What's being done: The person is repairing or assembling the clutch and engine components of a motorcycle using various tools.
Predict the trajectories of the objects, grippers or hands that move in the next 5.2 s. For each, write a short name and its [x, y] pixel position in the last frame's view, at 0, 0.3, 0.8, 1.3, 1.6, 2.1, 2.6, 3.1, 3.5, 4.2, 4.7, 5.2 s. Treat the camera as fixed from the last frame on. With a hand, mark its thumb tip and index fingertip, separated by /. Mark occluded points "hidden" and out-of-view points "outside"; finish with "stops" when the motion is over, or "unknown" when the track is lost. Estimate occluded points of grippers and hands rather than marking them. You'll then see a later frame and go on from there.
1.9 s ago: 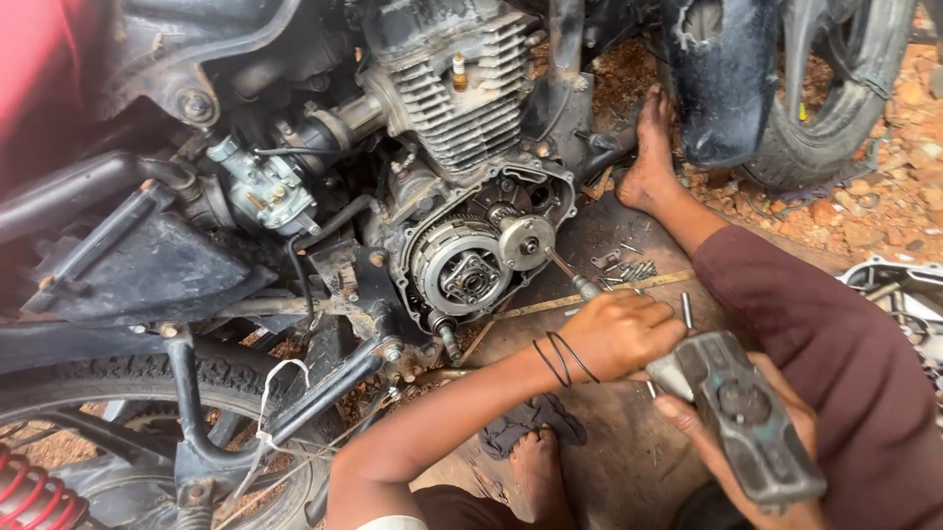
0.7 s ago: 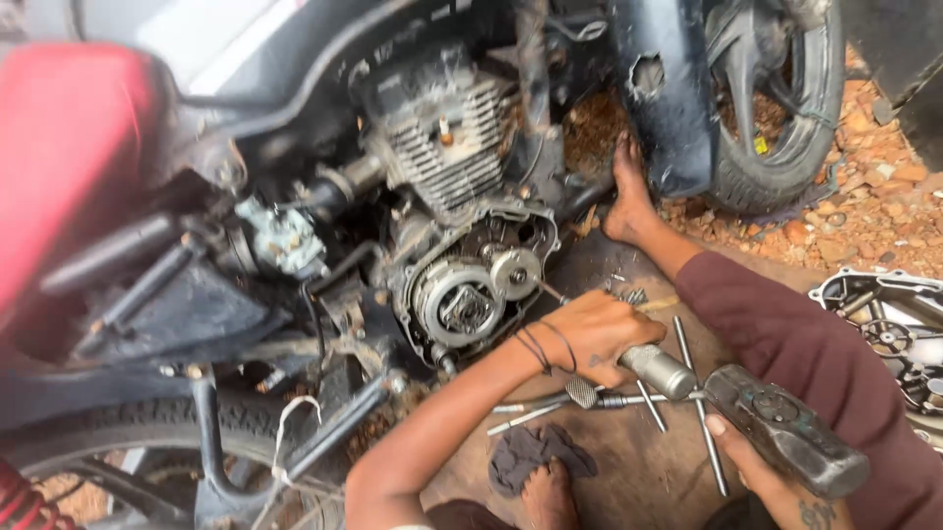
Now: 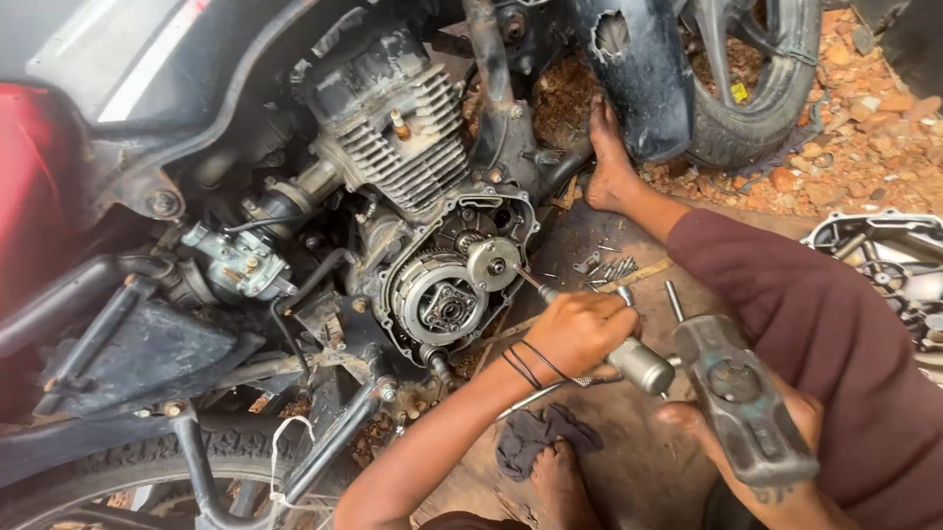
heavy steel hammer with black handle: [741, 400] [807, 450] [884, 398] [836, 441] [883, 476] [760, 419] [877, 446] [751, 371] [761, 403] [867, 442] [722, 422] [819, 394]
cylindrical steel impact driver: [616, 346] [620, 326] [625, 329] [613, 321] [618, 318] [633, 332] [614, 312] [607, 302] [617, 321] [616, 313] [622, 335] [622, 331]
steel screwdriver bit: [529, 278] [526, 269] [538, 266] [527, 262] [527, 263] [536, 273] [526, 262] [522, 260] [524, 271] [518, 262] [523, 271] [525, 269]
left hand: [620, 358]/[619, 321] [613, 350]/[624, 308] [619, 355]/[631, 319] [636, 331]/[623, 306] [613, 344]/[623, 299] [626, 351]/[643, 312] [609, 334]/[623, 299] [610, 327]/[619, 298] [616, 337]/[614, 300] [607, 340]/[622, 296] [608, 356]/[628, 320] [614, 353]/[636, 315]
right hand: [603, 94]/[600, 101] [572, 106]/[595, 98] [580, 107]/[603, 96] [583, 97]/[598, 94] [572, 118]/[598, 100] [584, 103]/[599, 98] [581, 103]/[592, 99] [546, 139]/[587, 104] [543, 139]/[590, 109] [544, 150]/[589, 118] [546, 139]/[587, 118] [550, 138]/[585, 119]

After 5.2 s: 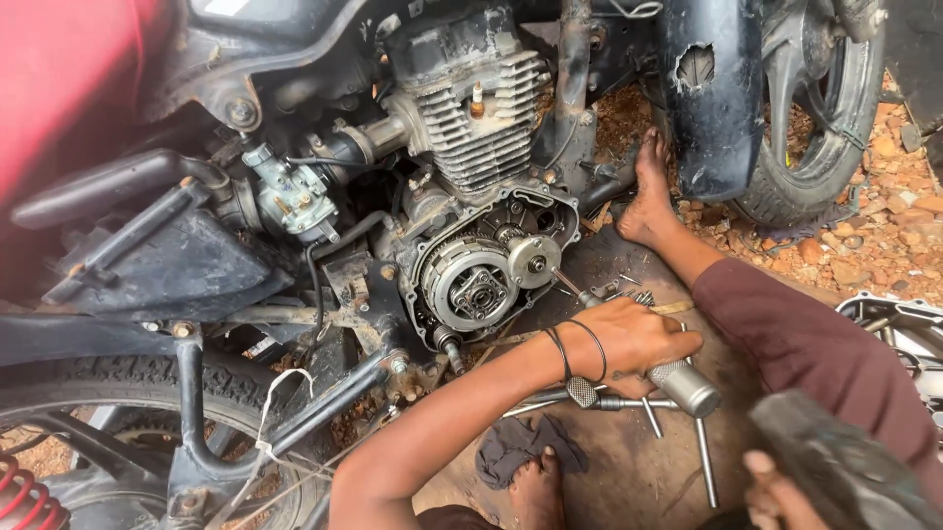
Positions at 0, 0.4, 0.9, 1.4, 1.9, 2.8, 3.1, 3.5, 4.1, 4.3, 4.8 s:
heavy steel hammer with black handle: [843, 464] [767, 485] [721, 441] [705, 416] [741, 377] [712, 373] [679, 369] [635, 346] stops
cylindrical steel impact driver: [659, 364] [665, 362] [651, 366] [650, 378] [667, 436] [606, 414] [604, 410] [607, 410] [624, 381] [624, 376] [626, 366]
steel screwdriver bit: [569, 283] [564, 282] [564, 286] [560, 286] [580, 321] [542, 302] [542, 293] [542, 295] [547, 286] [544, 287] [553, 288]
left hand: [646, 384]/[677, 350] [650, 387]/[683, 350] [634, 378]/[649, 338] [620, 372]/[633, 335] [643, 408]/[648, 391] [587, 392]/[597, 370] [589, 386]/[598, 366] [586, 393]/[600, 366] [602, 383]/[612, 344] [602, 381]/[611, 339] [571, 348]/[542, 313]
right hand: [607, 160]/[639, 150] [613, 146]/[643, 144] [629, 131]/[644, 135] [654, 119]/[654, 128] [665, 120]/[655, 130] [662, 126]/[659, 137] [659, 130]/[656, 136] [665, 117]/[652, 127] [655, 120]/[647, 127] [652, 120]/[644, 133] [651, 114]/[647, 126]

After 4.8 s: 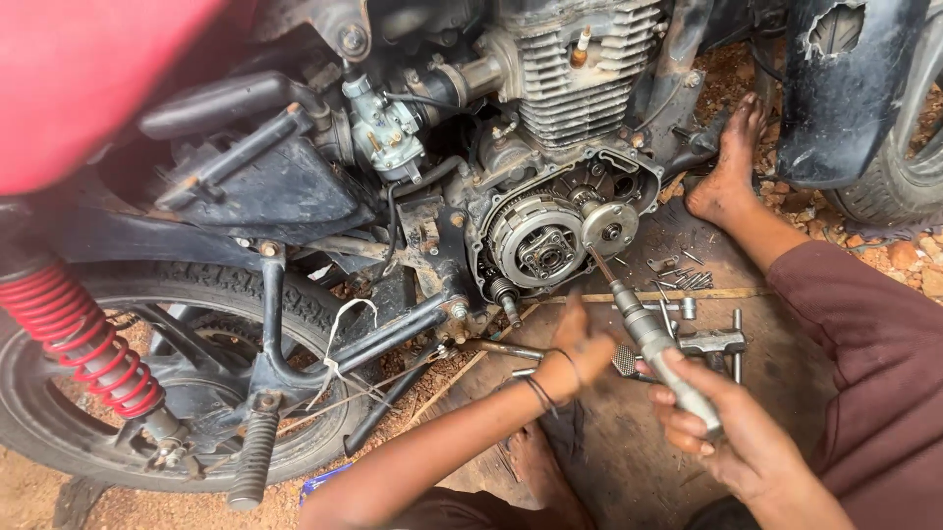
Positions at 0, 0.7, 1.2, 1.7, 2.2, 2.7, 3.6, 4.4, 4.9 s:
cylindrical steel impact driver: [663, 358] [623, 331] [670, 324] [657, 337] [656, 340] [666, 334] [640, 379] [607, 398] [677, 407]
steel screwdriver bit: [601, 265] [583, 251] [596, 255] [595, 256] [601, 257] [606, 258] [576, 281] [575, 346] hidden
left hand: [613, 331]/[588, 291] [615, 278]/[623, 301] [611, 256]/[636, 272] [612, 264]/[628, 266] [599, 251]/[610, 256] [601, 250]/[620, 249] [546, 258]/[567, 267] [563, 349]/[557, 347] [577, 407]/[564, 406]
right hand: [759, 90]/[746, 103] [693, 106]/[722, 104] [678, 119]/[727, 110] [681, 122]/[724, 118] [710, 108]/[726, 115] [695, 118]/[715, 119] [649, 438]/[664, 403] [607, 421]/[618, 417] [656, 404]/[648, 398]

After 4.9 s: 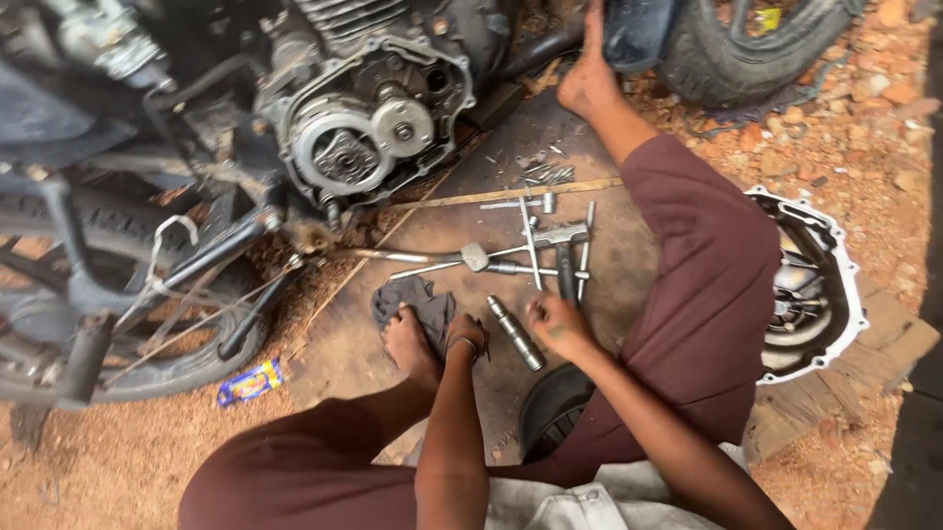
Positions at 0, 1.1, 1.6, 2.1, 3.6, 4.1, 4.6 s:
heavy steel hammer with black handle: [563, 256] [563, 256] [563, 256] [563, 256] [784, 124] hidden hidden
dark steel chisel: hidden hidden [895, 225] [442, 127] [308, 57] [363, 11] [334, 80]
left hand: [482, 324]/[472, 324] [387, 253]/[379, 227] [615, 246]/[630, 179] [453, 147]/[444, 126] [300, 35]/[315, 38] [382, 17]/[385, 11] [348, 59]/[366, 74]
right hand: [535, 318]/[529, 312] [735, 60]/[729, 45] outside [612, 186]/[616, 185] [736, 151]/[734, 125] unknown

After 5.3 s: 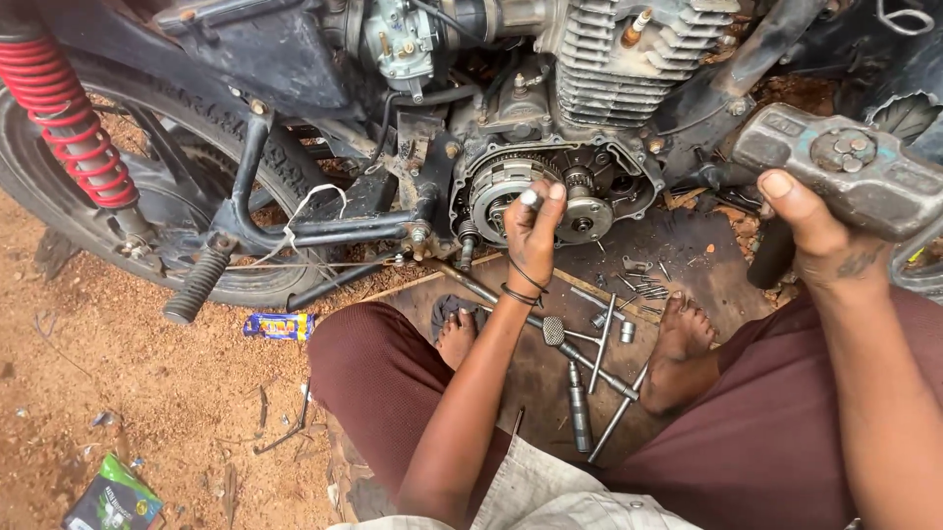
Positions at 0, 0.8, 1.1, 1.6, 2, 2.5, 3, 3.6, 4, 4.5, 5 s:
heavy steel hammer with black handle: [837, 174] [817, 200] [760, 225] [760, 215] [753, 214] [725, 227] [732, 241] [705, 236] [692, 236] [684, 233] [674, 229]
dark steel chisel: [530, 206] [561, 279] [543, 248] [557, 226] [554, 229] [598, 243] [607, 262] [604, 265] [601, 268] [597, 264] [594, 263]
left hand: [559, 190]/[551, 217] [579, 265]/[566, 266] [563, 243]/[556, 251] [572, 236]/[579, 219] [566, 237]/[574, 221] [571, 263]/[602, 228] [587, 262]/[602, 244] [586, 263]/[597, 242] [589, 261]/[590, 244] stops
right hand: [768, 183]/[782, 160] [737, 197]/[767, 169] [697, 216]/[716, 188] [690, 213]/[704, 194] [691, 211]/[706, 189] [668, 232]/[683, 207] [703, 249]/[735, 226] [687, 243]/[723, 221] [674, 247]/[707, 221] [669, 249]/[698, 217] [665, 244]/[693, 219]

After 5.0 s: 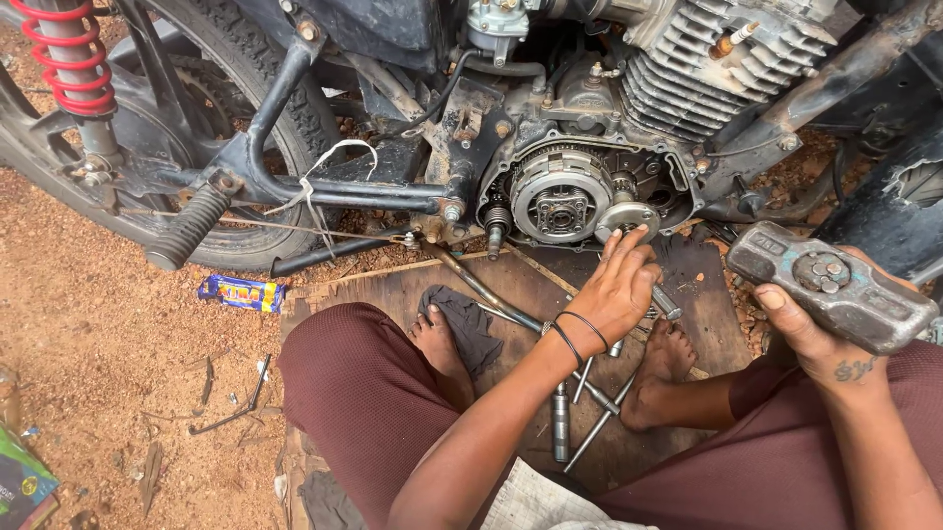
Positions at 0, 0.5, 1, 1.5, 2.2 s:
heavy steel hammer with black handle: [830, 287] [827, 305] [701, 320] [839, 268] [855, 277]
dark steel chisel: [654, 291] [647, 279] [634, 275] [663, 286] [667, 257]
left hand: [643, 282]/[647, 273] [636, 275]/[644, 265] [619, 284]/[630, 262] [689, 310]/[688, 285] [701, 257]/[685, 238]
right hand: [762, 291]/[788, 270] [757, 315]/[806, 283] [671, 336]/[698, 295] [833, 265]/[821, 273] [910, 309]/[867, 306]

